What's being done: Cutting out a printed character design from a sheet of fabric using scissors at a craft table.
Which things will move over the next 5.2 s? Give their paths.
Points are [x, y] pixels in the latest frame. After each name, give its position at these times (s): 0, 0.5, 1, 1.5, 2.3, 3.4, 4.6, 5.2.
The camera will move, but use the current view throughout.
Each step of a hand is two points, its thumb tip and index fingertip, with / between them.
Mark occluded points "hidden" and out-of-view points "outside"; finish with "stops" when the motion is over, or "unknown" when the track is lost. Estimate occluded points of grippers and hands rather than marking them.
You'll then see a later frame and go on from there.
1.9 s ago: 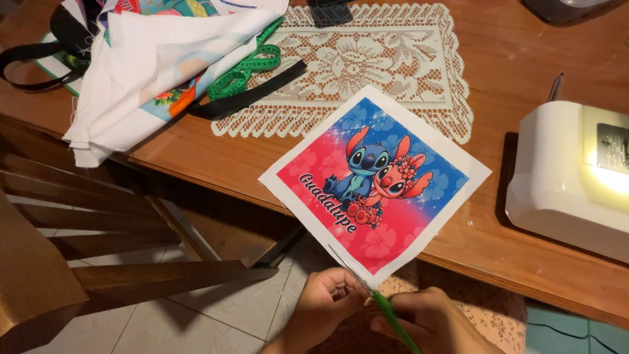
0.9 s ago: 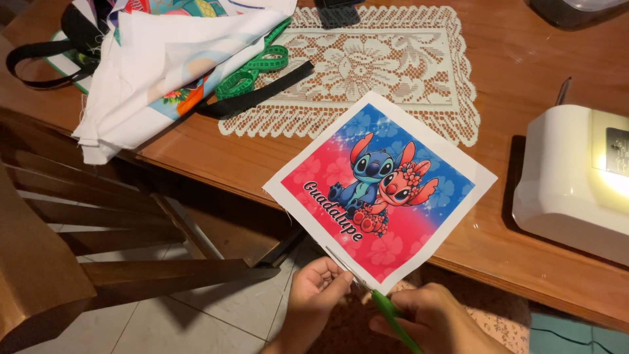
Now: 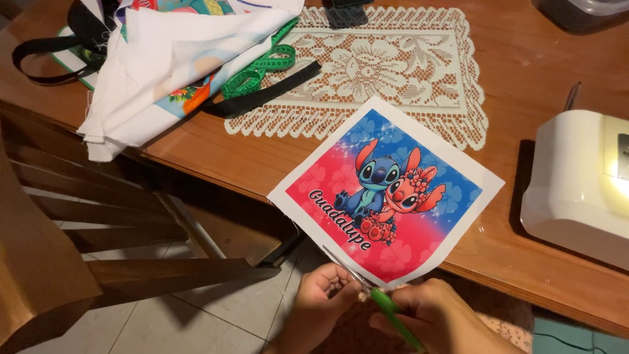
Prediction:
green-handled scissors: [374, 292] [368, 288] [368, 287] [361, 283] [358, 285] [340, 273] [331, 268] [321, 262]
left hand: [361, 283]/[355, 291] [364, 289]/[362, 290] [367, 288]/[365, 291] [370, 290]/[368, 291] [324, 263]/[323, 271] [327, 267]/[326, 274] [328, 267]/[330, 266] [329, 276]/[332, 250]
right hand: [374, 324]/[399, 327] [368, 324]/[405, 326] [369, 320]/[400, 322] [360, 316]/[403, 316] [357, 316]/[398, 315] [332, 302]/[391, 303] [324, 295]/[376, 301] [322, 289]/[366, 293]

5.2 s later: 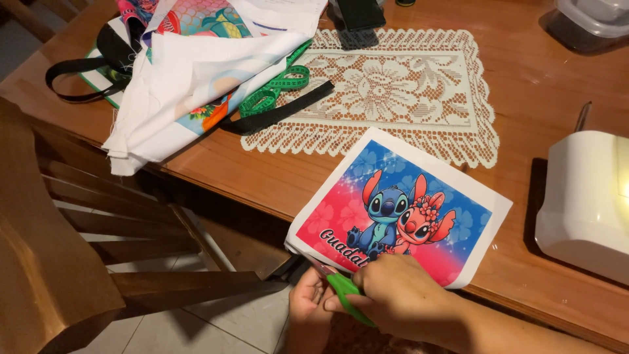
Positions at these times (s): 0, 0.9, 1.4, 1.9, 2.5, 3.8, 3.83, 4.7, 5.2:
printed cartoon character fabric square: [397, 215] [395, 217] [396, 217] [397, 216] [395, 179] [394, 185] [394, 185] [393, 189] [387, 196]
green-handled scissors: [332, 277] [323, 272] [319, 267] [328, 271] [400, 157] [415, 234] [414, 234] [414, 239] [416, 241]
left hand: [340, 291]/[343, 265] [335, 292]/[339, 278] [339, 288]/[341, 276] [334, 294]/[328, 280] [296, 243]/[318, 241] [369, 236]/[382, 228] [371, 234]/[382, 229] [366, 234]/[373, 233] [365, 235]/[360, 233]
right hand: [333, 304]/[377, 309] [312, 302]/[371, 301] [331, 287]/[369, 288] [332, 299]/[377, 291] [410, 179]/[426, 166] [424, 276]/[454, 244] [424, 276]/[454, 244] [423, 275]/[462, 251] [424, 275]/[455, 251]

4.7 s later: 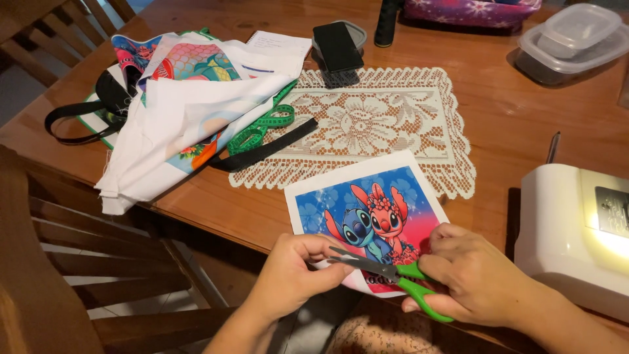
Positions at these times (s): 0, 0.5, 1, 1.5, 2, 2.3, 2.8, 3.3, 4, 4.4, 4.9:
printed cartoon character fabric square: [368, 225] [362, 231] [362, 235] [360, 241] [361, 242] [365, 243] [370, 242] [372, 241] [393, 213] [378, 212] [375, 215]
green-handled scissors: [393, 272] [395, 275] [397, 273] [397, 275] [398, 278] [407, 280] [404, 259] [411, 202] [607, 247] [427, 291] outside
left hand: [346, 269]/[352, 268] [344, 270]/[341, 268] [347, 269]/[334, 268] [353, 275]/[345, 273] [357, 281]/[346, 283] [359, 279]/[348, 281] [307, 223]/[306, 212] [331, 257]/[324, 230] [400, 261]/[387, 232] [311, 274]/[306, 283] [342, 293]/[354, 305]
right hand: [402, 309]/[439, 284] [403, 310]/[433, 284] [407, 306]/[438, 282] [407, 309]/[436, 283] [416, 304]/[438, 284] [426, 303]/[447, 287] [410, 281]/[420, 251] [409, 237]/[425, 210] [534, 263]/[525, 193] [415, 316]/[431, 269] outside

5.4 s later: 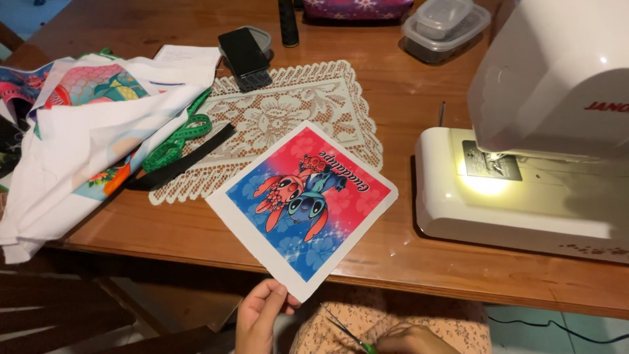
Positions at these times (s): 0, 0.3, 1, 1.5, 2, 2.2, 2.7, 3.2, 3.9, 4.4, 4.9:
printed cartoon character fabric square: [303, 206] [306, 205] [307, 201] [307, 200] [307, 200] [307, 201] [310, 206] [309, 209] [312, 213] stops
green-handled scissors: [362, 344] [359, 338] [337, 328] [339, 328] [344, 331] [347, 333] [340, 328] [342, 333] [339, 330] [332, 324] [336, 326]
left hand: [283, 286]/[294, 299] [290, 289]/[298, 295] [304, 297]/[303, 306] [305, 298]/[305, 309] [307, 299]/[304, 312] [307, 301]/[303, 313] [311, 307]/[308, 318] [299, 300]/[298, 310] [306, 305]/[301, 315] stops

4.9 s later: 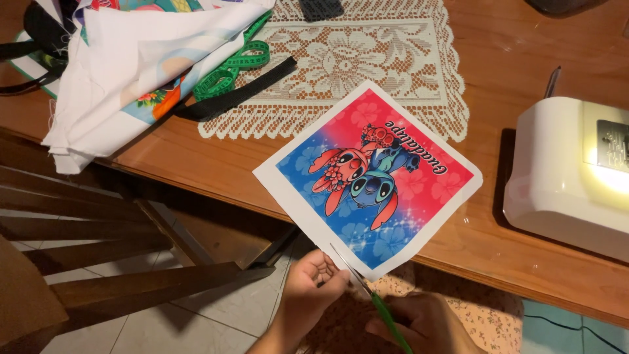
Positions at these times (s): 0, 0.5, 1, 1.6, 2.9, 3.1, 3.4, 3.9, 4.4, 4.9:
printed cartoon character fabric square: [368, 178] [368, 182] [368, 184] [370, 186] [368, 190] [370, 192] [370, 194] [370, 195] stops
green-handled scissors: [372, 294] [367, 290] [368, 291] [360, 285] [354, 281] [348, 279] [347, 278] [349, 281] [339, 275] [336, 273]
left hand: [344, 272]/[341, 279] [343, 265]/[345, 271] [341, 267]/[335, 279] [343, 274]/[341, 281] [329, 262]/[334, 265] [334, 268]/[338, 266] [334, 270]/[340, 265] [312, 255]/[322, 246] [318, 258]/[328, 248] [318, 261]/[327, 258]
right hand: [365, 322]/[399, 335] [358, 324]/[400, 329] [364, 322]/[395, 332] [353, 316]/[367, 312] [349, 315]/[370, 310] [344, 315]/[384, 313] [346, 313]/[378, 310] [346, 317]/[369, 313] [336, 310]/[381, 316] [330, 306]/[375, 316]

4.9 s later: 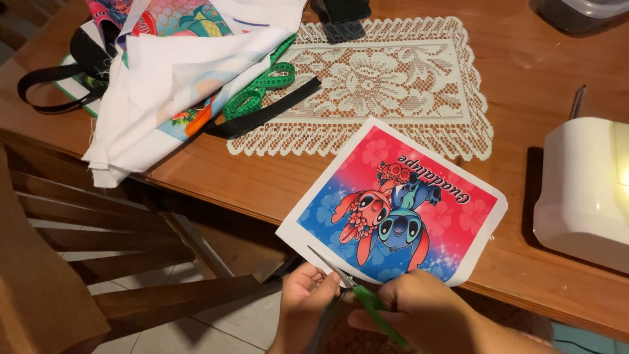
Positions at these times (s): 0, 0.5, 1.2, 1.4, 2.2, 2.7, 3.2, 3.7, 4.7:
printed cartoon character fabric square: [392, 214] [391, 214] [395, 215] [394, 215] [395, 216] [396, 216] [397, 215] [397, 217] [378, 189]
green-handled scissors: [356, 287] [352, 285] [348, 283] [349, 282] [339, 277] [333, 274] [327, 268] [322, 264] [496, 110]
left hand: [337, 274]/[345, 272] [336, 275]/[340, 277] [323, 266]/[330, 268] [323, 266]/[330, 267] [326, 267]/[329, 270] [327, 269]/[335, 266] [333, 269]/[335, 270] [333, 287]/[338, 270] [397, 276]/[418, 259]
right hand: [350, 320]/[395, 332] [348, 317]/[393, 324] [339, 315]/[387, 327] [344, 312]/[385, 324] [334, 307]/[390, 316] [329, 302]/[380, 311] [322, 296]/[373, 305] [321, 289]/[372, 293] [471, 150]/[495, 161]

